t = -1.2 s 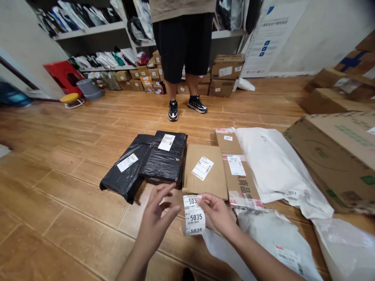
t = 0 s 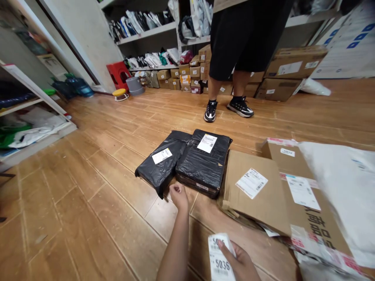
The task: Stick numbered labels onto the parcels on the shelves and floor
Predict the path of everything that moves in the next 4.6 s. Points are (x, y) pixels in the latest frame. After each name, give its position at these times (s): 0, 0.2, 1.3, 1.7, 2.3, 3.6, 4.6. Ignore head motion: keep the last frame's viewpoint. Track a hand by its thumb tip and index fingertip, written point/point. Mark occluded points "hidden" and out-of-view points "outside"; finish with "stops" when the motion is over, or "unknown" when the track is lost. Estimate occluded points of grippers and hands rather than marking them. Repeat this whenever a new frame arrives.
strip of numbered labels: (221, 261) (218, 249) (218, 280) (228, 280) (242, 280) hidden hidden
white label 5035: (218, 243) (218, 225) (153, 201) (149, 186) hidden hidden hidden
white label 5036: (221, 265) (218, 245) (214, 268) (223, 267) (237, 265) hidden hidden
left hand: (190, 183)/(186, 184) (216, 215)/(212, 211) (152, 200)/(152, 201) (153, 184)/(151, 183) (185, 207)/(182, 198) unknown
right hand: (218, 239)/(217, 249) (219, 230)/(218, 228) (214, 272)/(215, 280) unknown

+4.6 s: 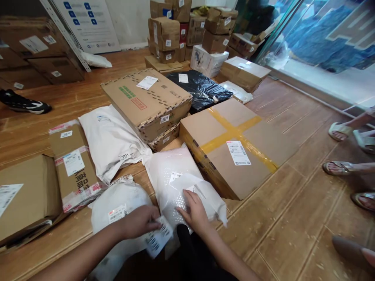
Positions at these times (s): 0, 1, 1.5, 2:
strip of numbered labels: (158, 237) (176, 214) (177, 221) (179, 248)
left hand: (161, 221)/(152, 221) (173, 200)/(173, 214) (178, 210)/(177, 219) (173, 263)/(168, 267)
right hand: (177, 212)/(178, 194) (179, 199)/(181, 197) (181, 210)/(183, 209) (195, 230)/(196, 232)

